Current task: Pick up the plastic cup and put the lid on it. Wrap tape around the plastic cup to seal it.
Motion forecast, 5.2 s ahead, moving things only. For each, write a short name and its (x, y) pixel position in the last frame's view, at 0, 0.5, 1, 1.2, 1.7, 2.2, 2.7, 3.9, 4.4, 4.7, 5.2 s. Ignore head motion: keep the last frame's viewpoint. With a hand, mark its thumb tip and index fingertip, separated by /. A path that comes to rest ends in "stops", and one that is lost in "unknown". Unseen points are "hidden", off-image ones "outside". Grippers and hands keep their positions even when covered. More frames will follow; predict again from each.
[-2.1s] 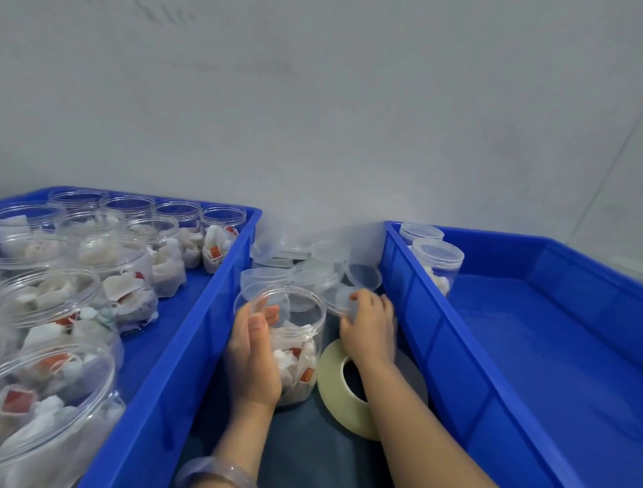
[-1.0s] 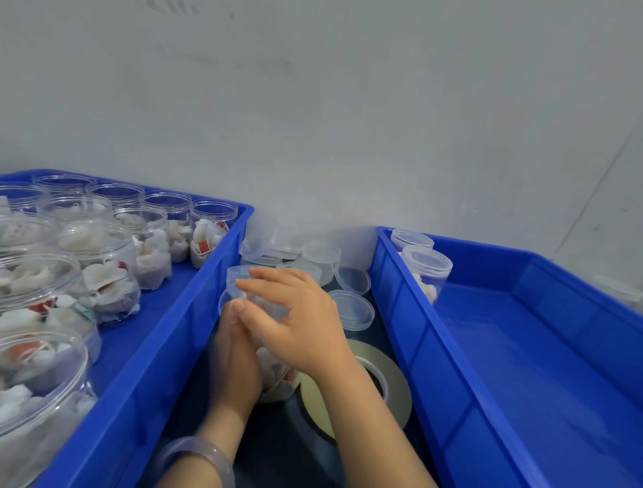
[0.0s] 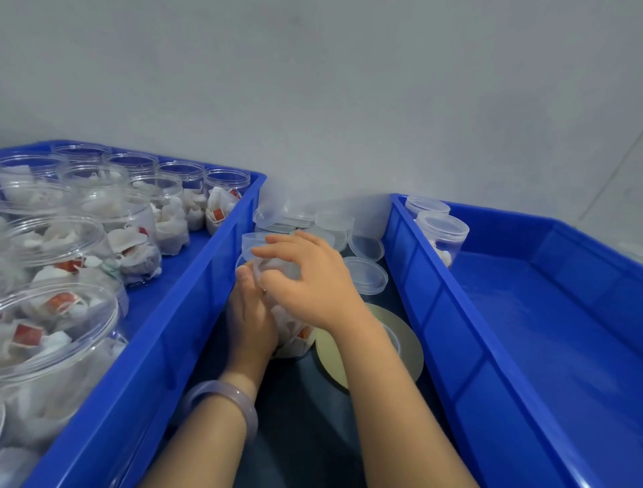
clear plastic cup of tea bags: (289, 324) (288, 325) (287, 321) (289, 318) (290, 322) (285, 324) (283, 304) (275, 293) stops
yellowish tape roll: (372, 347) (372, 347) (372, 347) (372, 347) (372, 347) (372, 347) (372, 347) (351, 338) (346, 337) (351, 336) (351, 337)
left hand: (254, 274)/(247, 264) (258, 287)/(250, 272) (235, 259)/(279, 259) (229, 257)/(277, 266) (239, 261)/(285, 282) (232, 264)/(283, 273) (235, 271)/(235, 264) (311, 335)/(312, 313) (307, 328)/(307, 317) (311, 333)/(312, 320) (313, 335)/(314, 323)
right hand: (252, 269)/(244, 249) (234, 271)/(263, 246) (250, 301)/(282, 231) (247, 290)/(278, 233) (248, 282)/(279, 232) (238, 285)/(283, 238) (319, 319)/(361, 277) (321, 346)/(340, 351) (324, 354)/(340, 360) (319, 357)/(338, 360) (321, 359)/(340, 359)

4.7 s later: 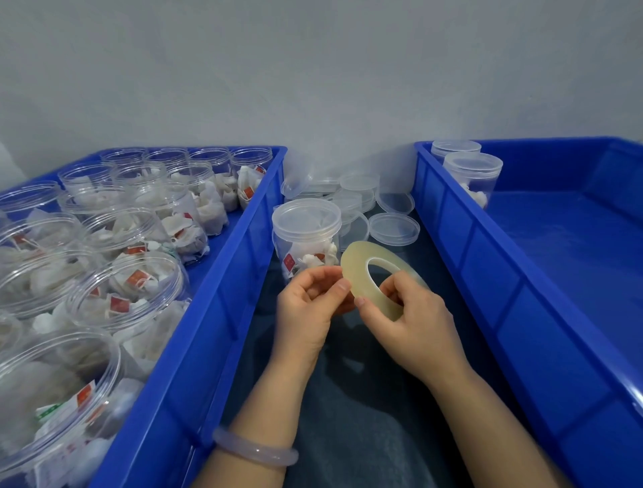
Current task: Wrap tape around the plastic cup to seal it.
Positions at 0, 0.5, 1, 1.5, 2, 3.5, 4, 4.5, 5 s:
yellowish tape roll: (384, 279) (384, 279) (385, 280) (386, 280) (385, 279) (386, 280) (388, 279) (388, 282) (405, 281)
left hand: (347, 281)/(345, 269) (349, 283)/(347, 271) (351, 284)/(351, 279) (349, 285)/(350, 279) (347, 283)/(347, 263) (347, 288)/(346, 290) (349, 282)/(350, 265) (347, 287)/(348, 284) (346, 280)/(344, 276)
right hand: (356, 300)/(375, 303) (358, 302)/(377, 302) (358, 301)/(377, 301) (358, 301)/(379, 302) (359, 301)/(378, 302) (362, 302)/(372, 286) (365, 299)/(371, 271) (355, 297)/(361, 266) (362, 288)/(356, 290)

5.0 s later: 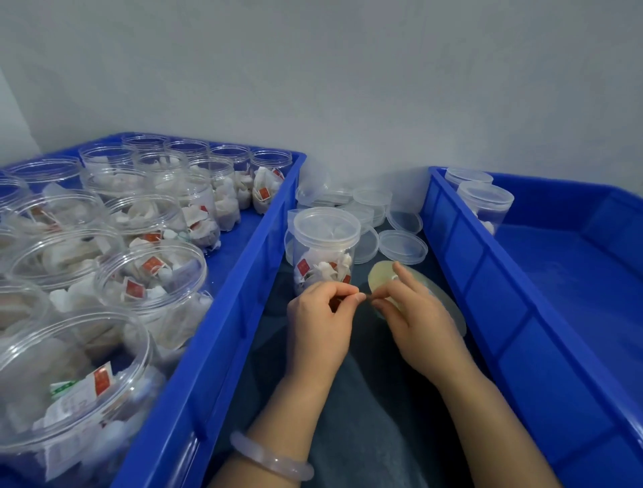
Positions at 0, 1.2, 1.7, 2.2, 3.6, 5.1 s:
clear plastic cup of tea bags: (325, 258) (322, 261) (329, 272) (332, 274) (338, 297) (338, 289)
translucent round plastic lid: (325, 226) (320, 225) (328, 234) (331, 237) stops
yellowish tape roll: (416, 299) (396, 256) (394, 259) hidden (419, 280) (415, 287)
left hand: (360, 291)/(358, 287) (360, 271)/(322, 228) (367, 267)/(324, 230) (369, 271)/(322, 236) (351, 261)/(319, 222) (364, 256)/(308, 215)
right hand: (373, 300)/(367, 302) (349, 247)/(352, 253) (352, 265)/(360, 267) (347, 261)/(359, 265) (358, 255)/(360, 232) (340, 264)/(349, 243)

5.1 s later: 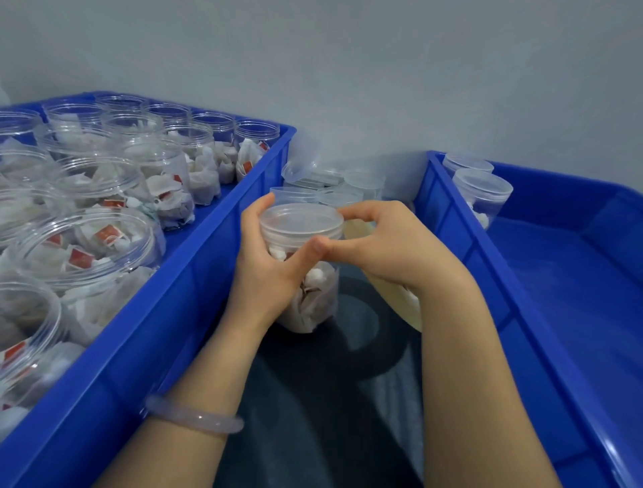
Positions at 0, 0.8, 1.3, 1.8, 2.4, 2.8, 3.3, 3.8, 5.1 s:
clear plastic cup of tea bags: (304, 274) (305, 279) (312, 295) (311, 281) (311, 297) (315, 302) (307, 290) (316, 306) (310, 299)
translucent round plastic lid: (301, 220) (303, 228) (307, 232) (307, 229) (306, 232) (314, 237) (308, 230) (318, 244) (303, 235)
yellowish tape roll: (387, 277) (400, 272) (396, 290) (389, 291) (411, 288) (410, 290) (402, 298) (411, 301) (396, 289)
left hand: (331, 238)/(279, 190) (328, 253)/(289, 203) (326, 261)/(301, 210) (336, 258)/(294, 206) (311, 231)/(321, 226) (312, 232)/(334, 231) (344, 245)/(285, 198) (323, 254)/(303, 214) (324, 248)/(303, 222)
right hand: (304, 246)/(319, 224) (337, 266)/(327, 219) (334, 260)/(323, 230) (317, 259)/(314, 231) (343, 261)/(333, 230) (346, 259)/(332, 240) (340, 298)/(326, 250) (348, 280)/(333, 245) (323, 249)/(324, 229)

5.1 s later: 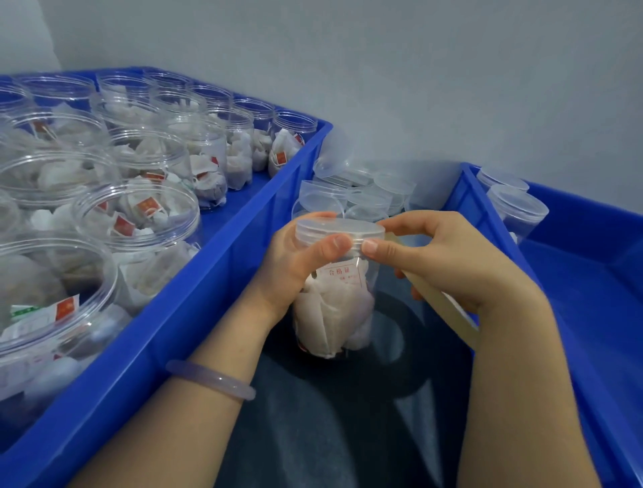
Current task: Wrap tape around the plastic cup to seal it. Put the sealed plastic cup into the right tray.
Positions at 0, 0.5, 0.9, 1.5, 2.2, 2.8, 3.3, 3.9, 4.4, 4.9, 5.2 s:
clear plastic cup of tea bags: (336, 294) (340, 279) (336, 288) (337, 297) (342, 277) (329, 269) (333, 259) (346, 265) (332, 249) (336, 249) (340, 260)
translucent round plastic lid: (340, 230) (347, 225) (345, 231) (357, 240) (381, 230) (358, 195) hidden hidden (342, 203) stops
yellowish tape roll: (434, 295) (439, 298) (453, 290) (452, 310) (446, 301) (429, 292) (396, 299) (410, 290) (420, 295) stops
left hand: (364, 246)/(338, 218) (393, 256)/(329, 193) (360, 250)/(335, 200) (378, 272)/(351, 213) (390, 291)/(374, 235) (359, 271)/(368, 219) (368, 241)/(359, 203) (441, 166)/(390, 152) (301, 205)/(318, 203) (304, 208)/(320, 207) (316, 209)/(332, 214)
right hand: (368, 246)/(363, 227) (360, 253)/(363, 228) (394, 264)/(376, 226) (390, 286)/(365, 238) (367, 278)/(369, 243) (360, 270)/(369, 225) (351, 292)/(353, 301) (358, 281)/(371, 263) (360, 238)/(378, 204) (380, 232)/(374, 230) (382, 223)/(374, 219)

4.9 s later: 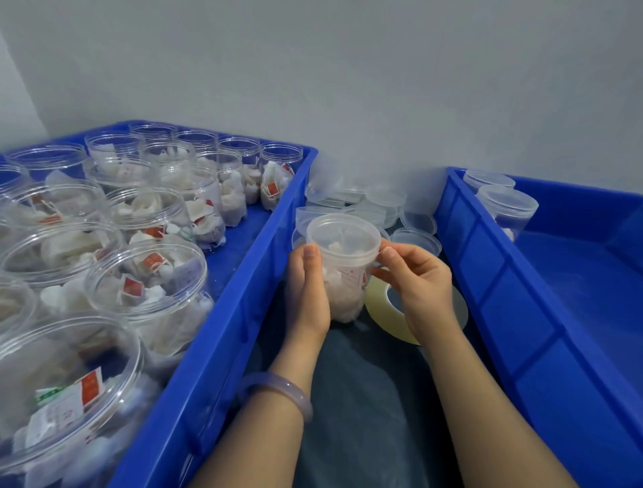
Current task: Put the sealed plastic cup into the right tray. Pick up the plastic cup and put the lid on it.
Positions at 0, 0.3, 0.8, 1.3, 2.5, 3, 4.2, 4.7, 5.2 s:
clear plastic cup of tea bags: (342, 274) (347, 284) (359, 301) (370, 302) (399, 282) (601, 290) (545, 254) stops
translucent round plastic lid: (344, 235) (346, 239) (367, 261) (375, 263) (412, 225) (625, 234) (553, 227) stops
clear plastic cup of tea bags: (150, 223) (150, 223) (150, 223) (150, 223) (150, 223) (150, 223) (150, 223) (192, 192) (347, 265)
left hand: (307, 242)/(319, 234) (319, 243)/(332, 240) (344, 210)/(355, 231) (343, 232)/(363, 233) (370, 204)/(388, 218) (587, 226)/(561, 216) (254, 195)/(227, 143) (213, 159)/(216, 157) (347, 181)/(310, 179)
right hand: (382, 252)/(375, 250) (383, 243)/(374, 241) (396, 207)/(370, 227) (414, 213)/(387, 224) (428, 201)/(415, 228) outside/(625, 212) (277, 193)/(270, 168) (201, 203)/(205, 190) (319, 252)/(356, 229)

